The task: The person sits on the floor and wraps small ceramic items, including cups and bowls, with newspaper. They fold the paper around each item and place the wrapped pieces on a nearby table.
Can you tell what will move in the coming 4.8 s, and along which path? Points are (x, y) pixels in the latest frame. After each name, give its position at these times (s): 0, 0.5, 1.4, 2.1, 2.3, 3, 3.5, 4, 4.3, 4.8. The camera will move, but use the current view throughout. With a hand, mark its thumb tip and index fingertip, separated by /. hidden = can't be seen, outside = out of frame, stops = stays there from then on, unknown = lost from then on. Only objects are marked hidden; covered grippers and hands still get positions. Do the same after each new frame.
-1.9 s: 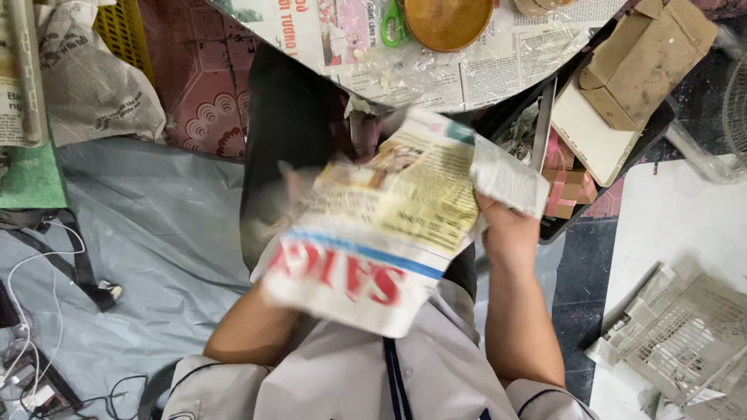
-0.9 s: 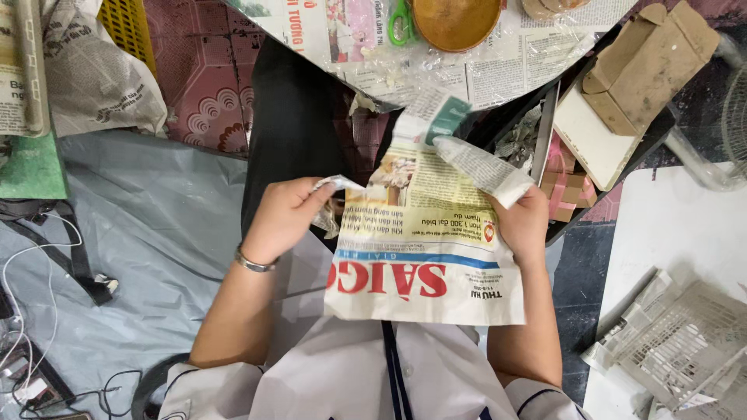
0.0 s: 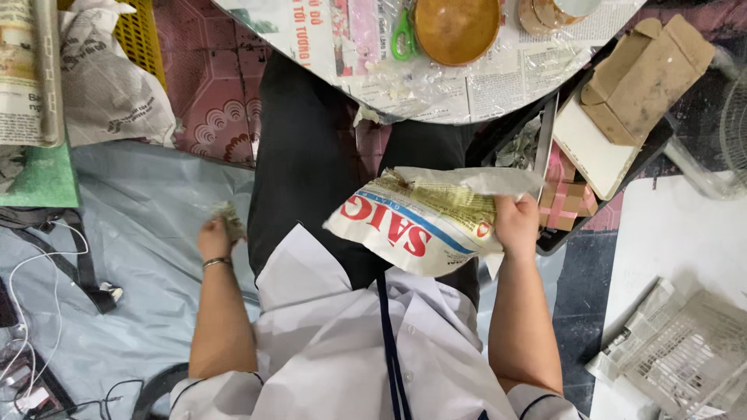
newspaper sheet with red SÀI G masthead: (426, 218) (415, 217) (408, 199) (429, 179) (418, 203) (419, 213) (417, 211) (419, 209) (422, 203) (416, 202)
small white ceramic dish: hidden outside outside (430, 201) (417, 202) hidden hidden hidden (434, 218) (425, 211)
small crumpled newspaper scrap: (230, 219) hidden hidden (207, 177) stops
left hand: (223, 201)/(219, 216) (310, 180)/(312, 169) (256, 7)/outside (416, 227)/(431, 206) (415, 217)/(412, 200) (419, 252)/(435, 238) (414, 256)/(427, 243) (423, 267)/(429, 235) (423, 264)/(428, 224) (425, 259)/(439, 228)
right hand: (500, 192)/(494, 187) (486, 186)/(477, 198) (473, 164)/(465, 175) (460, 178)/(475, 159) (465, 206)/(511, 165) (447, 264)/(468, 257) (443, 270)/(441, 260) (434, 262)/(432, 239) (458, 251)/(488, 220) (454, 226)/(449, 215)

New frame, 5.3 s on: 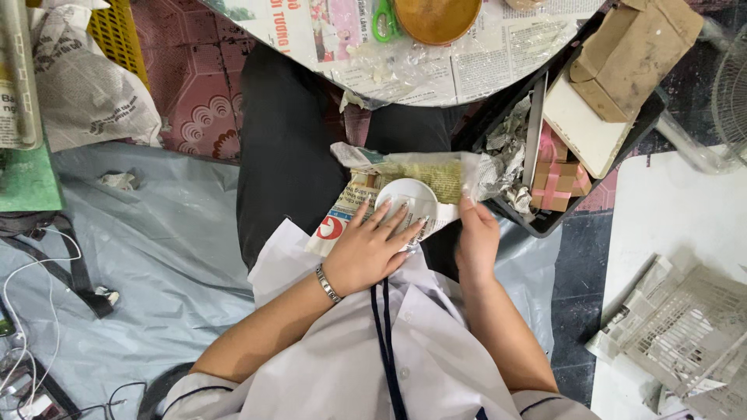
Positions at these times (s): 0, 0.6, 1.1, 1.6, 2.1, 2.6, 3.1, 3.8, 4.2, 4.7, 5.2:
newspaper sheet with red SÀI G masthead: (403, 189) (397, 178) (390, 183) (384, 190) (383, 187) (379, 207) (382, 209) (388, 213) (388, 155) (372, 149) (374, 140)
left hand: (407, 255)/(421, 222) (405, 255)/(419, 223) (406, 256)/(410, 211) (405, 255)/(422, 210) (412, 263)/(419, 212) (411, 260)/(420, 214) (405, 262)/(412, 222) (364, 208)/(361, 187) (383, 246)/(361, 180) (402, 203)/(401, 185) (380, 194)/(384, 186)
right hand: (466, 200)/(454, 198) (432, 214)/(426, 211) (424, 212)/(433, 182) (428, 216)/(436, 185) (422, 196)/(420, 166) (420, 214)/(405, 196) (408, 205)/(414, 162) (421, 204)/(423, 192) (442, 179)/(442, 165) (414, 191)/(432, 165) (421, 212)/(439, 169)

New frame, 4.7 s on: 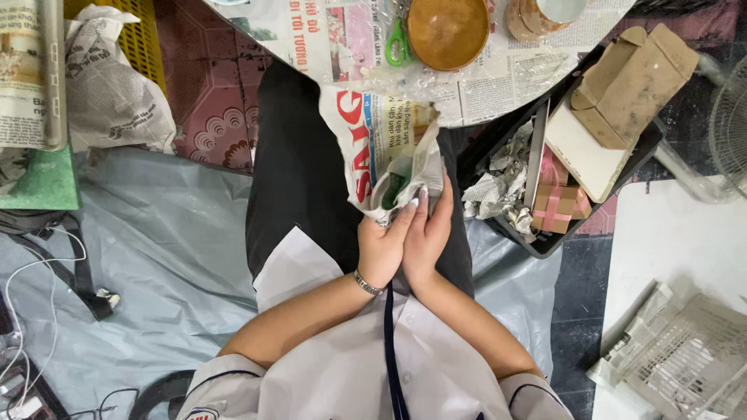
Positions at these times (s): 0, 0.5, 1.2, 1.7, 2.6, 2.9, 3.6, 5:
newspaper sheet with red SÀI G masthead: (385, 154) (387, 146) (399, 191) (390, 190) (415, 227) (410, 236) (408, 220) (412, 198)
left hand: (412, 207)/(411, 190) (391, 198)/(394, 190) (401, 224)/(407, 213) (393, 220)/(397, 208) (407, 229)/(405, 219) (401, 227)/(400, 219) (392, 228)/(384, 172) (398, 179)/(397, 163)
right hand: (423, 196)/(442, 172) (430, 216)/(449, 176) (425, 223)/(428, 182) (418, 229)/(414, 194) (414, 236)/(399, 214) (416, 283)/(389, 231) (414, 208)/(411, 188) (437, 185)/(433, 180)

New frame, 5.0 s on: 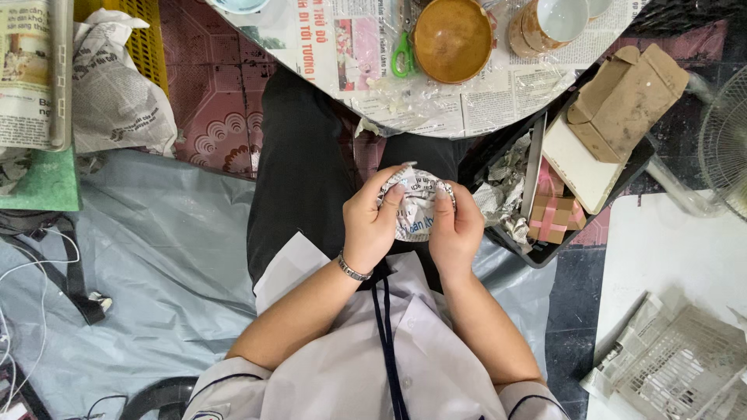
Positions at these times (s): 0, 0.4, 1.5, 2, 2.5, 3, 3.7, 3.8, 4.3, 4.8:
newspaper sheet with red SÀI G masthead: (416, 204) (422, 208) (419, 210) (402, 218) (421, 224) (409, 202) (398, 189) (393, 184) (400, 192) (406, 192)
left hand: (403, 185)/(402, 169) (409, 193)/(406, 183) (432, 219)/(411, 170) (401, 194)/(409, 189) (389, 198)/(423, 205) (379, 183)/(393, 192) (374, 159)/(375, 165) (369, 151)/(372, 163) (390, 159)/(381, 172) (393, 186)/(389, 155)
right hand: (440, 192)/(435, 186) (448, 194)/(440, 181) (442, 197)/(439, 188) (427, 247)/(425, 198) (464, 182)/(446, 205) (457, 175)/(429, 180) (443, 176)/(418, 180) (438, 174)/(413, 176) (434, 168)/(408, 170) (443, 176)/(412, 174)

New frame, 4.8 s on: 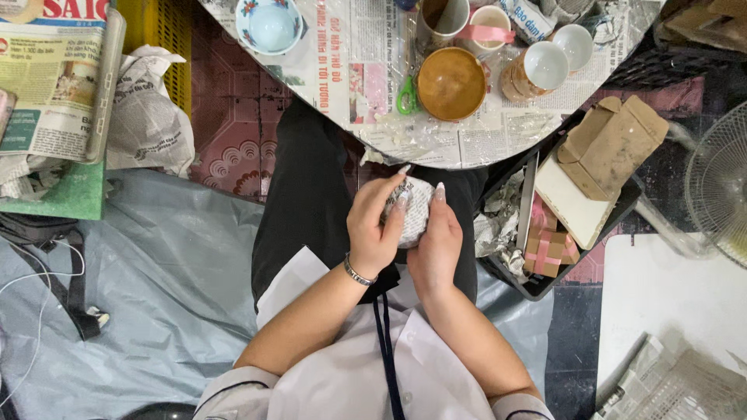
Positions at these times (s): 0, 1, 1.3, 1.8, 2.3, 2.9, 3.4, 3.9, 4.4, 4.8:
newspaper sheet with red SÀI G masthead: (410, 210) (416, 204) (420, 184) (491, 108) outside outside outside outside stops
left hand: (398, 202)/(395, 175) (400, 184)/(405, 177) (402, 152)/(405, 166) (413, 123)/(413, 122) (375, 164)/(375, 158) (380, 163)/(376, 155) (381, 165)/(381, 157) (381, 170)/(379, 164) (345, 146)/(354, 149) outside
right hand: (443, 196)/(415, 194) (452, 191)/(426, 191) (458, 172)/(442, 172) (546, 85)/(525, 100) outside outside outside outside (363, 146)/(363, 123) (357, 150)/(357, 122)

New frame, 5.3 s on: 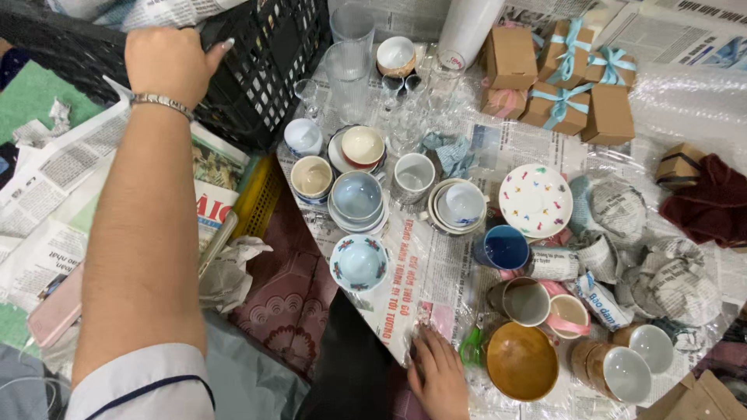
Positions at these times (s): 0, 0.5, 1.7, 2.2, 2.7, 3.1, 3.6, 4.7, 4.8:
newspaper piece with blue lettering and green strip: hidden hidden hidden hidden hidden (397, 307) outside outside outside
left hand: (223, 50)/(185, 56) (192, 54)/(179, 60) outside (198, 3)/outside outside (384, 331)/(385, 328) outside outside outside
right hand: (412, 361)/(419, 336) (414, 355)/(419, 329) (423, 348)/(424, 330) (420, 345)/(422, 332) (417, 354)/(419, 331) (430, 368)/(443, 335) outside outside outside

